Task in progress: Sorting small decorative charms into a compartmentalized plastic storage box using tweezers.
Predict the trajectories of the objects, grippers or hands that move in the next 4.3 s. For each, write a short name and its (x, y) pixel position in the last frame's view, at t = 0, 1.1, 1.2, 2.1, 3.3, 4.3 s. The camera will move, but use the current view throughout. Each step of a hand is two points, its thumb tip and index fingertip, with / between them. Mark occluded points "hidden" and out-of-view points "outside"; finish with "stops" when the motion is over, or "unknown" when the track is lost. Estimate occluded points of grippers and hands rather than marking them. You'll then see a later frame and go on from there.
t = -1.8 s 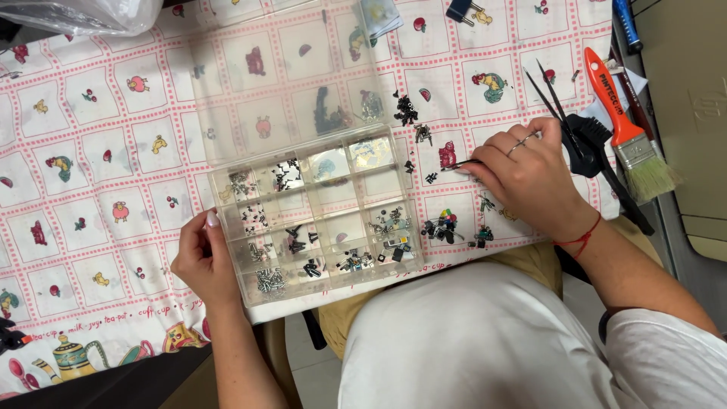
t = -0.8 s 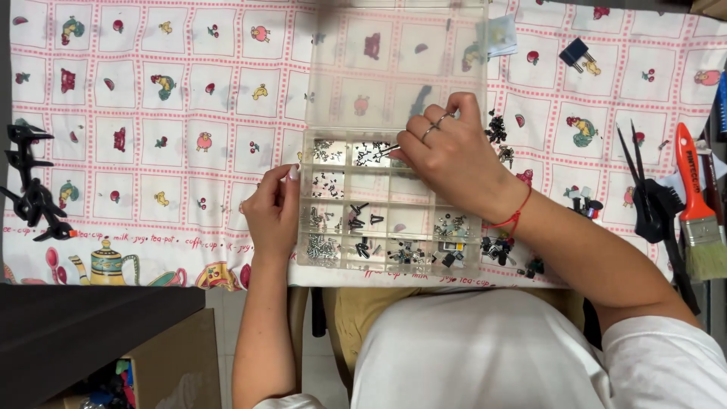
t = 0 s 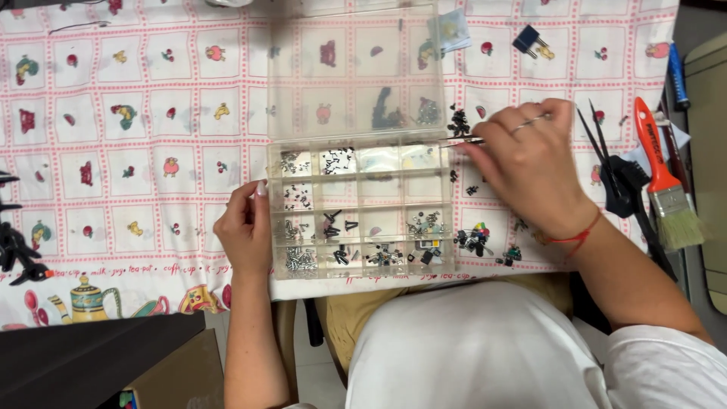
black fine-tipped metal tweezers: (467, 140) (502, 185) (502, 185) (507, 183) (357, 147) (490, 153)
tiny black charm: hidden hidden hidden (482, 182) (339, 153) hidden
right hand: (463, 144)/(475, 135) (505, 180)/(514, 181) (506, 180)/(515, 181) (508, 179)/(519, 177) (357, 144)/(368, 140) (482, 160)/(493, 150)

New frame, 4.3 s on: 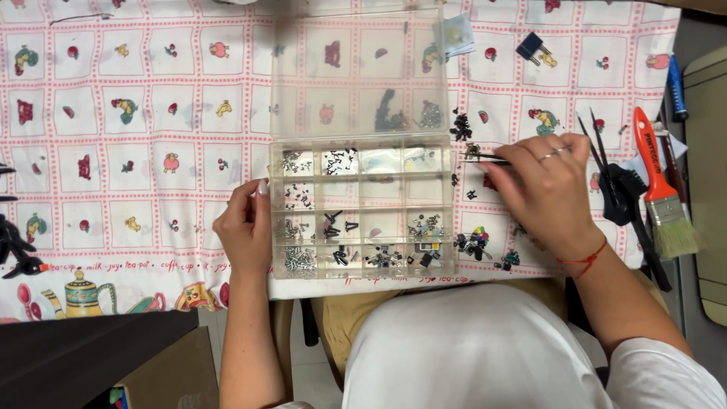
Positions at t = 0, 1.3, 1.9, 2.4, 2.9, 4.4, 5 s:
black fine-tipped metal tweezers: (492, 158) (496, 191) (493, 186) (492, 180) (378, 156) (507, 188) (491, 191)
tiny black charm: hidden hidden (476, 187) (476, 180) (357, 158) hidden hidden
right hand: (483, 165)/(495, 156) (505, 188)/(514, 190) (497, 181)/(507, 183) (497, 173)/(508, 176) (384, 146)/(398, 148) (494, 192)/(509, 191) (495, 191)/(505, 192)

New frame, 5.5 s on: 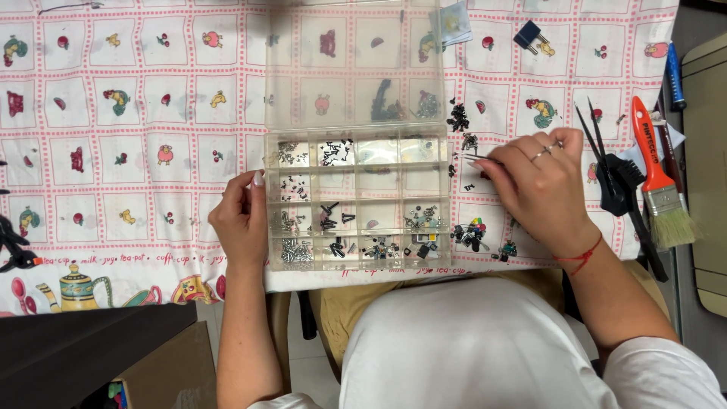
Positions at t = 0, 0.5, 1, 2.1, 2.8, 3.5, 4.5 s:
black fine-tipped metal tweezers: (484, 159) (367, 145) (357, 147) (505, 139) (506, 170) (498, 183) (471, 158)
tiny black charm: (466, 156) (348, 147) (342, 149) hidden hidden hidden hidden
tiny black charm: hidden hidden hidden hidden hidden (474, 187) (451, 157)
right hand: (479, 158)/(489, 158) (367, 140)/(380, 141) (356, 145)/(370, 144) (493, 138)/(507, 139) (496, 176)/(512, 174) (501, 186)/(517, 188) (478, 159)/(489, 163)

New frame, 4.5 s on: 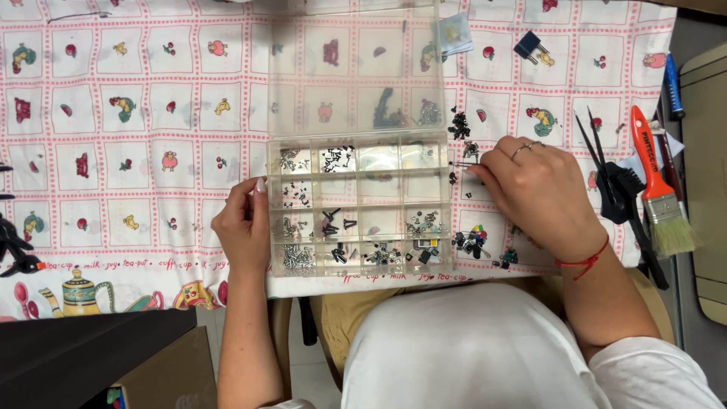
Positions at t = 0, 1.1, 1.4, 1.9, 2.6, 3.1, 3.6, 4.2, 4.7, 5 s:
black fine-tipped metal tweezers: (471, 165) (364, 151) (407, 145) (522, 162) (503, 200) (497, 202) (504, 191) (426, 148) (359, 157) (363, 152)
tiny black charm: (452, 164) (348, 149) hidden hidden hidden hidden hidden hidden hidden hidden
tiny black charm: hidden hidden hidden hidden (476, 195) (477, 195) (487, 184) (406, 144) (340, 156) hidden
right hand: (479, 166)/(489, 170) (371, 154)/(381, 151) (404, 152)/(415, 146) (513, 162)/(523, 158) (503, 200)/(513, 201) (500, 203)/(509, 205) (508, 192)/(517, 198) (435, 152)/(447, 155) (368, 156)/(378, 159) (370, 156)/(380, 154)

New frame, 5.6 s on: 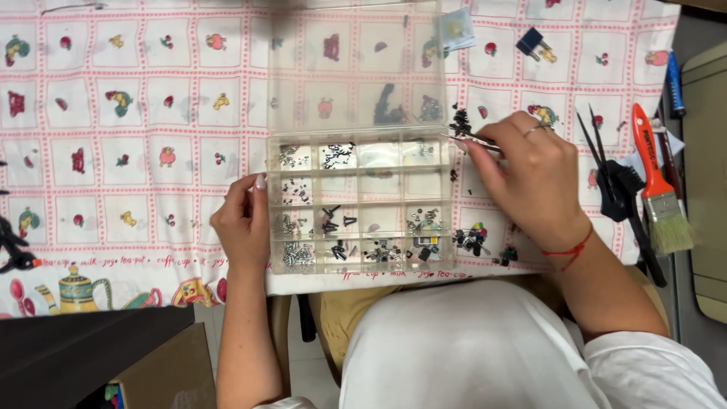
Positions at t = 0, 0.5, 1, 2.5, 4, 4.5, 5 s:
black fine-tipped metal tweezers: (482, 143) (511, 193) (503, 199) (341, 158) (618, 159) (640, 204) (640, 204)
tiny black charm: (469, 192) (469, 192) (471, 194) (341, 152) hidden hidden hidden
left hand: (257, 183)/(264, 179) (259, 184)/(263, 180) (257, 185)/(261, 181) (259, 184)/(264, 180) (253, 181)/(239, 165) (440, 167)/(394, 100) (326, 143)/(307, 74)
right hand: (468, 144)/(482, 140) (500, 196)/(512, 196) (499, 202)/(507, 204) (366, 152)/(378, 157) (590, 159)/(602, 139) (457, 142)/(472, 94) (666, 66)/(577, 21)

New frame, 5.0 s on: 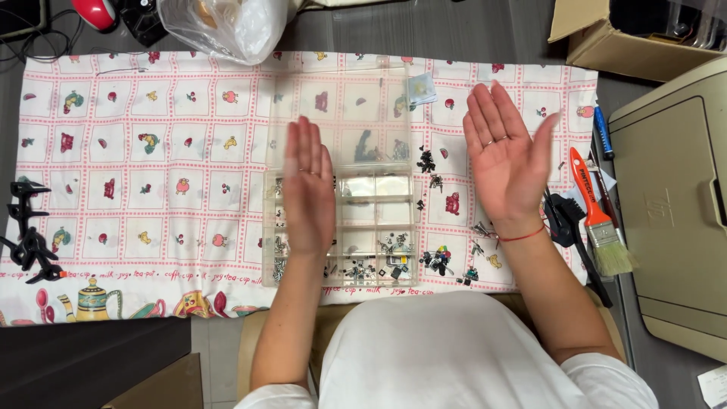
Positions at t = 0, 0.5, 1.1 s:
left hand: (302, 175)/(292, 124) (268, 167)/(297, 135) (325, 171)/(343, 72)
right hand: (546, 122)/(492, 88) (553, 134)/(495, 107) (555, 133)/(481, 68)

